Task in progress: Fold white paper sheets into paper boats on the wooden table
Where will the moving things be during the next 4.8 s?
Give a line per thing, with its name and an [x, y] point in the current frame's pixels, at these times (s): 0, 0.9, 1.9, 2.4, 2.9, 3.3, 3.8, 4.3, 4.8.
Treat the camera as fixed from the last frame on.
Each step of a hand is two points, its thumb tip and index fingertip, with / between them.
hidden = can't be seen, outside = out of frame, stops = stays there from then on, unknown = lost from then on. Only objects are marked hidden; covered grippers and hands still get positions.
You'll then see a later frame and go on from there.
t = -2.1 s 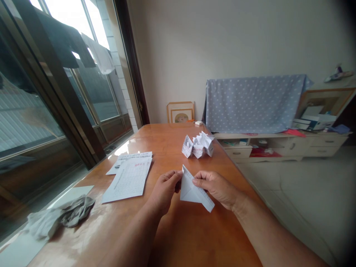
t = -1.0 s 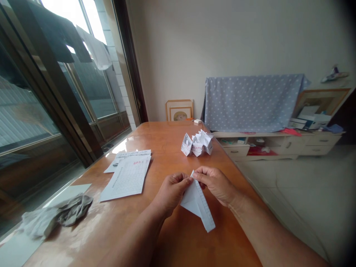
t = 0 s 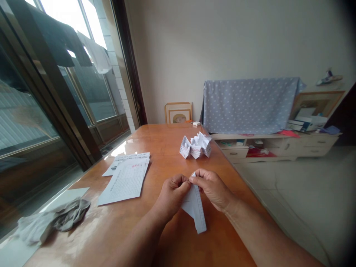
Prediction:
folded white paper sheet: [194, 203] [192, 204] [182, 183] [180, 178] [183, 183] [182, 186] [193, 195] stops
left hand: [193, 180]/[188, 190] [190, 181]/[190, 188] [178, 171]/[175, 176] [176, 171]/[176, 173] unknown
right hand: [192, 179]/[194, 183] [194, 176]/[195, 181] [196, 173]/[191, 175] [191, 181]/[189, 177] [190, 186]/[192, 181] [188, 193]/[191, 188] [198, 183]/[199, 181] [199, 181]/[200, 180] [200, 182]/[200, 181]

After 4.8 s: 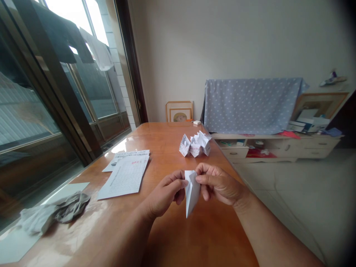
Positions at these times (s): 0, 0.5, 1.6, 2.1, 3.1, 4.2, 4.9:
left hand: [186, 182]/[188, 187] [191, 181]/[186, 185] [190, 180]/[189, 187] [190, 179]/[189, 183] [189, 179]/[188, 186] [190, 177]/[187, 181] [193, 178]/[188, 185]
right hand: [198, 179]/[198, 178] [195, 177]/[197, 180] [193, 180]/[196, 182] [195, 180]/[194, 180] [195, 182]/[194, 185] [192, 172]/[190, 174] [191, 174]/[193, 175]

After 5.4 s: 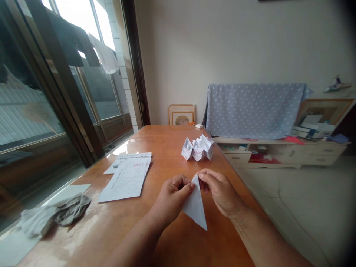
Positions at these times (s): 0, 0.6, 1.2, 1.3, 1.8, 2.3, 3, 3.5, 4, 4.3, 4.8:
folded white paper sheet: [195, 204] [193, 213] [195, 211] [195, 210] [196, 211] [187, 192] [182, 185] [182, 189] [177, 182] [177, 183] [182, 196]
left hand: [196, 185]/[191, 191] [192, 184]/[188, 191] [192, 184]/[189, 191] [194, 183]/[190, 191] [196, 183]/[191, 192] [183, 173]/[179, 182] [177, 174]/[172, 178] [173, 172]/[169, 178] [167, 168]/[164, 173] [167, 169]/[166, 169] [174, 171]/[175, 173]
right hand: [200, 175]/[200, 184] [194, 180]/[195, 186] [196, 177]/[198, 183] [196, 177]/[198, 184] [196, 175]/[198, 185] [188, 186]/[191, 192] [188, 188]/[191, 194] [188, 188]/[188, 195] [193, 179]/[195, 190] [191, 182]/[194, 191] [191, 186]/[192, 189]

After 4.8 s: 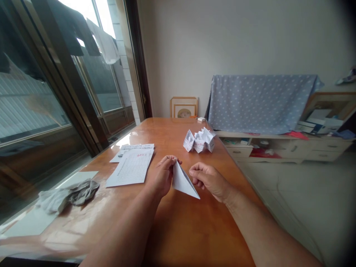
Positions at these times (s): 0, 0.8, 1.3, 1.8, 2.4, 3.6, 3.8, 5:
folded white paper sheet: [182, 182] [191, 179] [184, 174] [183, 167] [187, 167] [193, 175] [194, 177] [185, 191]
left hand: [176, 159]/[176, 161] [190, 170]/[192, 168] [182, 161]/[187, 166] [180, 160]/[186, 162] [190, 168]/[188, 164] [194, 172]/[196, 172] [193, 171]/[195, 172] [182, 181]/[184, 179]
right hand: [191, 173]/[192, 176] [194, 173]/[192, 160] [192, 184]/[185, 179] [191, 171]/[191, 175] [193, 167]/[197, 174] [198, 164]/[198, 168] [199, 163]/[198, 168] [193, 183]/[184, 180]

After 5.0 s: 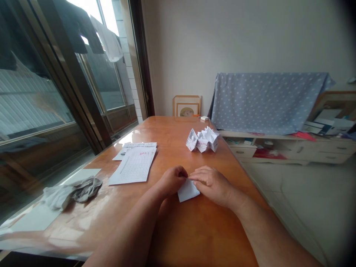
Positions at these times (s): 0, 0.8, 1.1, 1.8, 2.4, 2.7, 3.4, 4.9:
left hand: [185, 180]/[187, 179] [174, 178]/[180, 177] [181, 186]/[189, 186] [183, 187]/[190, 186] [184, 189]/[190, 185] [183, 190]/[190, 185] [188, 193]/[189, 184] [187, 193]/[188, 181]
right hand: [196, 183]/[187, 180] [194, 195]/[184, 187] [195, 197]/[184, 186] [200, 184]/[197, 177] [196, 188]/[195, 175] [197, 189]/[195, 179] [196, 190]/[205, 188] [193, 189]/[187, 183]

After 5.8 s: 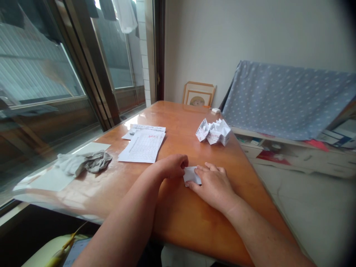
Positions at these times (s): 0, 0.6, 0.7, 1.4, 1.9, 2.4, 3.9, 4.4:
folded white paper sheet: [191, 176] [191, 175] [191, 175] [195, 176] [194, 176] [195, 174] [196, 166] [201, 167]
left hand: [180, 174]/[186, 169] [180, 168]/[179, 165] [179, 168]/[180, 165] [187, 172]/[192, 169] [188, 172]/[187, 168] [192, 165]/[190, 165] [198, 150]/[193, 155] [203, 152]/[197, 155]
right hand: [188, 182]/[193, 173] [188, 182]/[194, 174] [188, 182]/[194, 174] [201, 170]/[197, 172] [205, 170]/[203, 172] [202, 163]/[202, 161] [208, 159]/[205, 167] [201, 160]/[196, 158]

